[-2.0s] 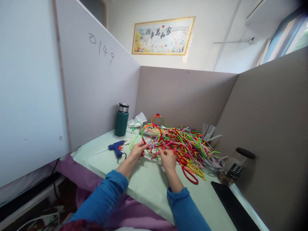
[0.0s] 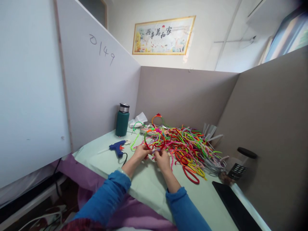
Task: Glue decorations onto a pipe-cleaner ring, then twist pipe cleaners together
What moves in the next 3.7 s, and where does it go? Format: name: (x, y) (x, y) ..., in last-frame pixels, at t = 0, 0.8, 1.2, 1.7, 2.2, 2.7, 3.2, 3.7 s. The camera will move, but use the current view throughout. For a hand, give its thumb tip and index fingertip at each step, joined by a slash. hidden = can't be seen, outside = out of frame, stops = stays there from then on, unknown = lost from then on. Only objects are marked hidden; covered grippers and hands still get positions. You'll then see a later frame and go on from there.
decorated multicolor pipe-cleaner ring: (154, 140) (154, 139) (155, 140) (156, 141) (155, 145) (155, 144) (155, 143) (158, 121)
left hand: (153, 151)/(151, 152) (155, 150)/(152, 154) (155, 150)/(153, 155) (155, 150)/(152, 154) (148, 140)/(149, 142) (149, 142)/(149, 144) (149, 142)/(149, 147) (152, 119)/(152, 121)
right hand: (156, 150)/(156, 153) (158, 149)/(158, 151) (158, 148)/(159, 152) (158, 148)/(158, 151) (159, 149)/(159, 152) (162, 147)/(161, 153) (163, 147)/(161, 152) (164, 124)/(162, 127)

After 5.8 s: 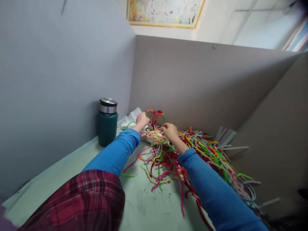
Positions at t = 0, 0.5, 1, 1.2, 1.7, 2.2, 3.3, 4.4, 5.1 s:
decorated multicolor pipe-cleaner ring: (151, 118) (154, 126) stops
lime-green pipe cleaner: (126, 175) (126, 175) (126, 175) (126, 175) (126, 175) (143, 211) (151, 199) (148, 197) (153, 204)
left hand: (147, 118)/(146, 114) (157, 141)/(158, 139) (139, 161)/(140, 156) (139, 163)/(140, 159) (154, 167)/(154, 169) (174, 191)/(169, 193) (168, 187)/(168, 186) (165, 182)/(168, 180) (167, 180)/(168, 182)
right hand: (163, 127)/(161, 127) (169, 148)/(165, 150) (174, 178)/(170, 177) (175, 179)/(170, 178) (179, 180)/(174, 179) (175, 180)/(171, 183) (202, 177)/(198, 174) (181, 180)/(177, 179) (181, 178)/(180, 181)

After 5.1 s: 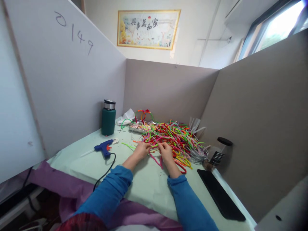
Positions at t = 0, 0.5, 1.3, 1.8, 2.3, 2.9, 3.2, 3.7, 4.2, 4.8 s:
lime-green pipe cleaner: (141, 150) (137, 150) (137, 152) (136, 153) (137, 152) (148, 149) (145, 148) (153, 147) (161, 146) (161, 141)
right hand: (159, 143)/(159, 147) (156, 146)/(155, 147) (156, 147)/(156, 150) (156, 149)/(155, 151) (158, 149)/(156, 150) (168, 145)/(167, 146) (160, 144)/(159, 146) (163, 143)/(164, 150) (170, 142)/(169, 148) (155, 145)/(157, 151)

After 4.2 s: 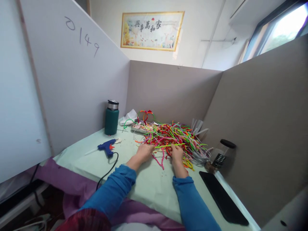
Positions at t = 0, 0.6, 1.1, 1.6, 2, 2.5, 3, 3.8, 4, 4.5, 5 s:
lime-green pipe cleaner: (163, 147) (163, 142) (172, 141) (178, 141) (162, 132) (164, 135) (168, 130) (166, 125) (176, 129) (170, 131) (165, 128)
left hand: (153, 149)/(153, 151) (156, 148)/(156, 151) (152, 147)/(152, 151) (157, 147)/(154, 152) (158, 149)/(156, 154) (159, 147)/(158, 153) (157, 147)/(156, 151) (155, 142)/(158, 151) (157, 146)/(157, 151) (159, 151)/(158, 155) (159, 147)/(157, 153)
right hand: (171, 143)/(171, 149) (157, 145)/(159, 151) (164, 143)/(165, 149) (157, 145)/(158, 150) stops

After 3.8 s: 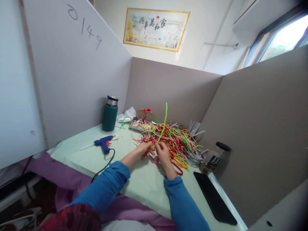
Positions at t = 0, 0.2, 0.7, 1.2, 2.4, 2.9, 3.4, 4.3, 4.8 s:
lime-green pipe cleaner: (165, 124) (173, 129) (168, 131) (164, 127) (163, 133) (164, 132) (163, 137) (167, 143) (165, 143)
left hand: (152, 141)/(154, 150) (153, 145)/(154, 150) (156, 150)/(155, 153) (156, 146)/(153, 151) (153, 156)/(155, 157) (158, 148)/(155, 153) (157, 153)/(156, 154) (154, 151)/(155, 154) (154, 150)/(152, 152)
right hand: (156, 144)/(157, 148) (156, 144)/(156, 148) (156, 144)/(157, 149) (155, 145)/(156, 149) (160, 144)/(162, 152) (157, 143)/(155, 147) (159, 143)/(160, 146) (161, 144)/(164, 150) (159, 142)/(159, 148)

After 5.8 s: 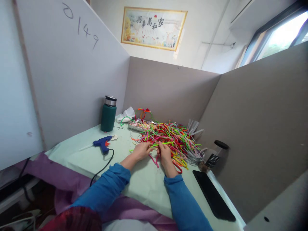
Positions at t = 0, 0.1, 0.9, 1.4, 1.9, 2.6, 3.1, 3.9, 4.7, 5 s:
lime-green pipe cleaner: (153, 146) (150, 147) (154, 147) (156, 143) (168, 141) (170, 140) (161, 137) (159, 135) (160, 137) (158, 135)
right hand: (159, 141)/(158, 147) (156, 143)/(156, 148) (170, 140)/(168, 145) (160, 142)/(158, 145) (162, 142)/(163, 149) (157, 144)/(159, 150) (162, 141)/(160, 147) (192, 148)/(192, 144) (188, 135)/(186, 134) (175, 132)/(173, 131)

